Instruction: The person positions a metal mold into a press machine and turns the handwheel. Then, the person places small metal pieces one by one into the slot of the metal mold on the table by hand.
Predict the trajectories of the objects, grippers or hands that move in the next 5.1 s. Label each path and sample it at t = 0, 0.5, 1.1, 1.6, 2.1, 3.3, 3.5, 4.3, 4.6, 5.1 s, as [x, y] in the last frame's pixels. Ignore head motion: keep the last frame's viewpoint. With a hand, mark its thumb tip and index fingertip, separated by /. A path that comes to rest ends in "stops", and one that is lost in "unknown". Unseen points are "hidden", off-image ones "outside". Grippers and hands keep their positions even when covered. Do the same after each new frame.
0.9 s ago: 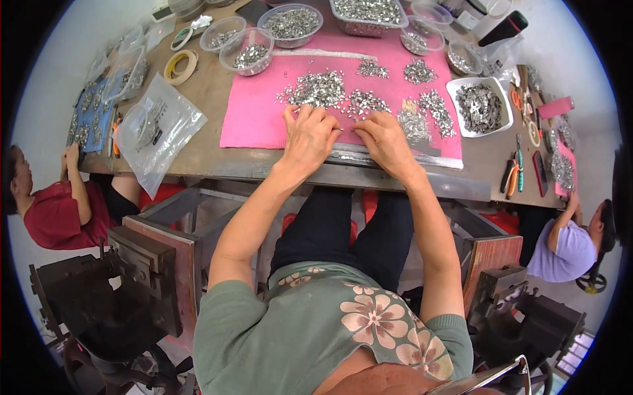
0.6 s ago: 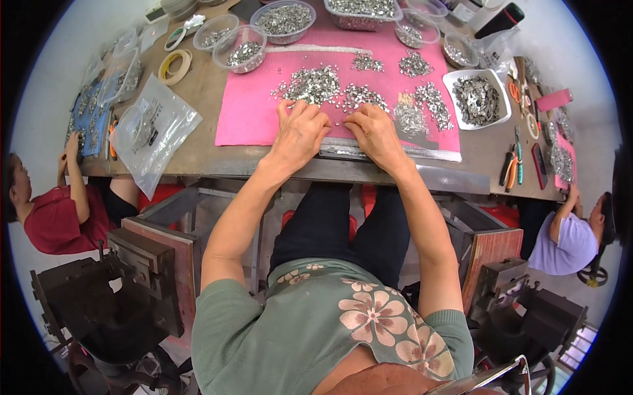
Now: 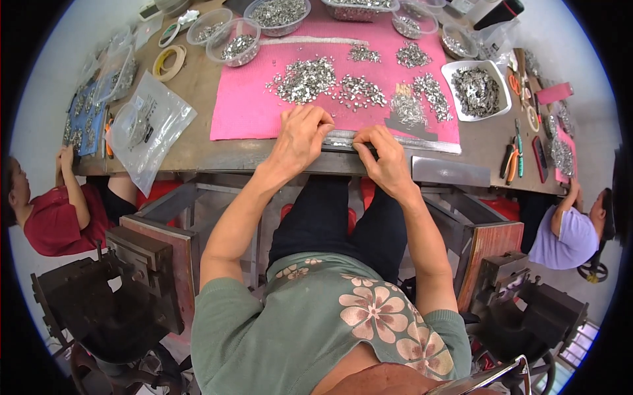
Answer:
small silver metal piece: [332, 126] [346, 143] hidden hidden hidden hidden hidden hidden hidden hidden
small silver metal piece: hidden hidden hidden [332, 115] [342, 121] [356, 144] hidden hidden hidden hidden
small silver metal piece: hidden hidden hidden [291, 87] [311, 117] [330, 128] [348, 136] hidden hidden hidden
left hand: [328, 127]/[327, 124] [344, 142]/[342, 138] [345, 148]/[344, 141] [288, 91]/[285, 84] [306, 117]/[303, 116] [324, 128]/[325, 126] [344, 137]/[344, 133] [357, 146]/[355, 141] stops
right hand: [357, 146]/[359, 141] [358, 148]/[358, 143] [358, 138]/[357, 134] [334, 117]/[337, 113] [342, 120]/[345, 117] [361, 147]/[361, 142] [370, 145]/[368, 138] [358, 106]/[355, 99] [318, 76]/[315, 68] [305, 74]/[305, 71]

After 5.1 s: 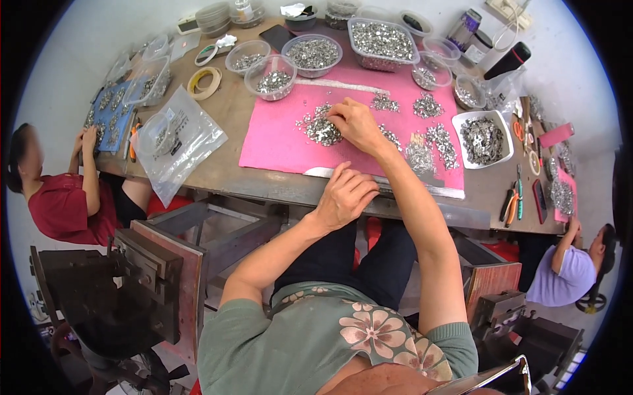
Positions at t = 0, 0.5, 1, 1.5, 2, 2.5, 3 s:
small silver metal piece: [328, 117] [355, 153] [371, 164] [382, 183] [382, 188] hidden hidden
small silver metal piece: hidden [326, 121] [351, 152] [357, 155] [370, 172] [381, 187] hidden
left hand: [372, 191]/[373, 186] [323, 122]/[321, 118] [346, 151]/[347, 148] [354, 158]/[354, 154] [364, 172]/[365, 170] [375, 187]/[377, 183] [361, 194]/[363, 174]
right hand: [332, 116]/[332, 113] [357, 151]/[358, 149] [375, 165]/[375, 163] [385, 184]/[387, 181] [386, 189]/[388, 185] [408, 191]/[408, 184] [399, 207]/[406, 184]

